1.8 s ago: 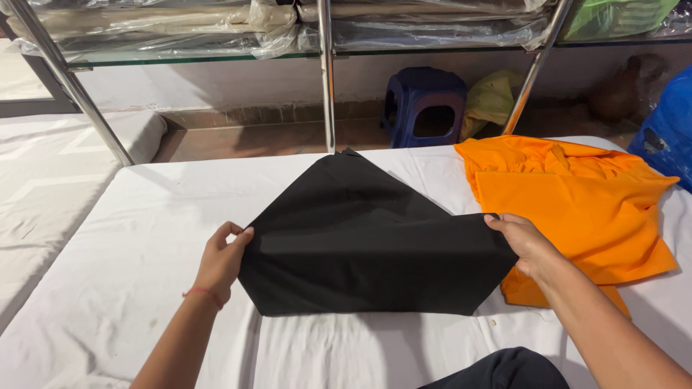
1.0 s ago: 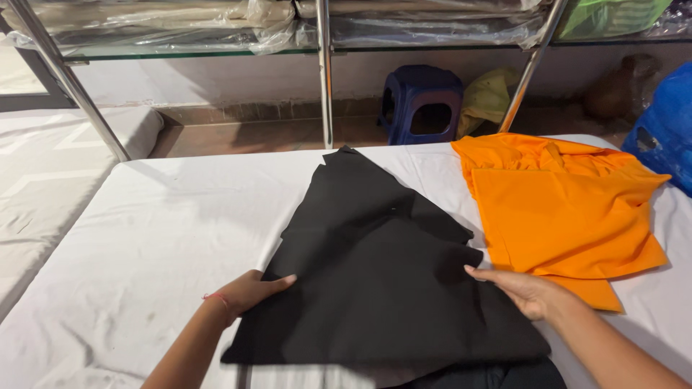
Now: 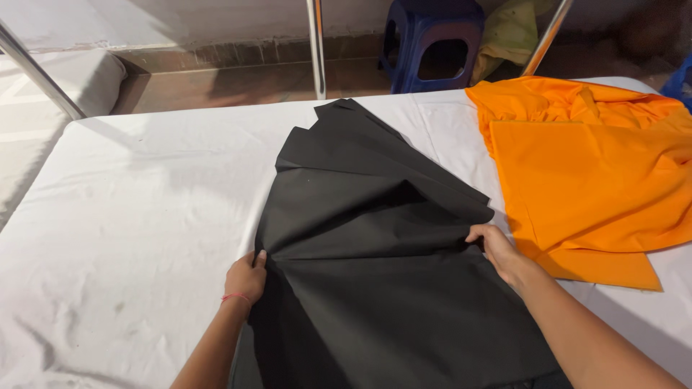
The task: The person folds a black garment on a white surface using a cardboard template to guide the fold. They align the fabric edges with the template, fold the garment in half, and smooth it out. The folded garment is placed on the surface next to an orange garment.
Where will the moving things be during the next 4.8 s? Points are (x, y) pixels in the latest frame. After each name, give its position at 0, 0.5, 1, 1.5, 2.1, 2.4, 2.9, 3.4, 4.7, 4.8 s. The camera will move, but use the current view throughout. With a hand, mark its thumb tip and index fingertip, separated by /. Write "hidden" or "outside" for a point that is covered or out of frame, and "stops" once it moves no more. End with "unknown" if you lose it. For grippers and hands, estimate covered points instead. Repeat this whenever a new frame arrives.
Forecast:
black fabric: (378, 265) (377, 262) (359, 167) (365, 237) (367, 257) (371, 257) (370, 259) (367, 256) (366, 248) (365, 250)
left hand: (264, 249)/(260, 255) (254, 239)/(264, 245) (191, 164)/(210, 159) (240, 247)/(245, 261) (241, 242)/(244, 247) (248, 272)/(235, 271) (253, 256)/(245, 261) (247, 259)/(245, 266) (249, 256)/(248, 261) (249, 255)/(250, 260)
right hand: (466, 233)/(460, 238) (462, 210)/(469, 212) (500, 142)/(480, 139) (488, 226)/(473, 233) (463, 215)/(456, 220) (448, 246)/(448, 247) (439, 205)/(431, 205) (445, 180)/(417, 194) (463, 227)/(448, 235) (440, 242)/(437, 244)

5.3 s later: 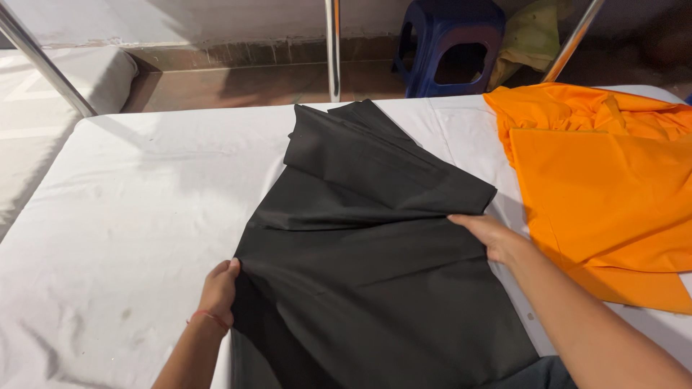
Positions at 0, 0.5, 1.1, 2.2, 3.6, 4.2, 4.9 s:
black fabric: (373, 259) (374, 185) (389, 203) (394, 232) (389, 254) (390, 287) (383, 235)
left hand: (238, 255)/(250, 258) (210, 189)/(222, 205) (250, 228)/(253, 250) (237, 194)/(252, 213) (288, 277)/(273, 286) (276, 278)/(265, 281) (205, 212)/(237, 209)
right hand: (449, 215)/(443, 220) (514, 120)/(494, 125) (538, 171)/(525, 184) (557, 163)/(543, 185) (490, 253)/(481, 270) (473, 264)/(472, 264) (558, 175)/(526, 170)

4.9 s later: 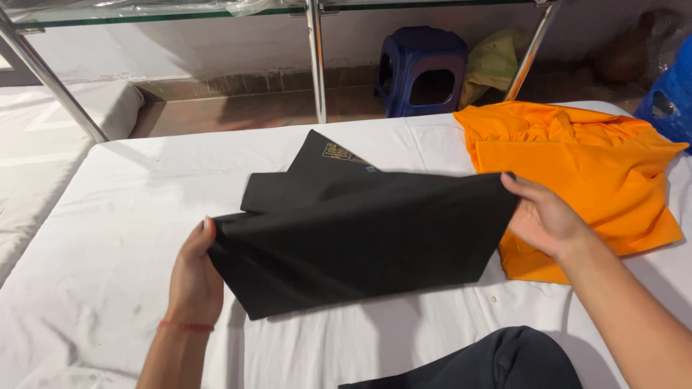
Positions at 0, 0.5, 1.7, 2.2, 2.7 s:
black fabric: (362, 232) (374, 267) (375, 252) (374, 263) (370, 263)
left hand: (209, 216)/(236, 214) (251, 282)/(255, 294) (284, 341)/(269, 344) (275, 310)/(267, 320) (269, 289)/(260, 298)
right hand: (508, 176)/(484, 174) (527, 227)/(500, 239) (427, 128)/(453, 113) (451, 280)/(471, 286) (446, 253)/(453, 268)

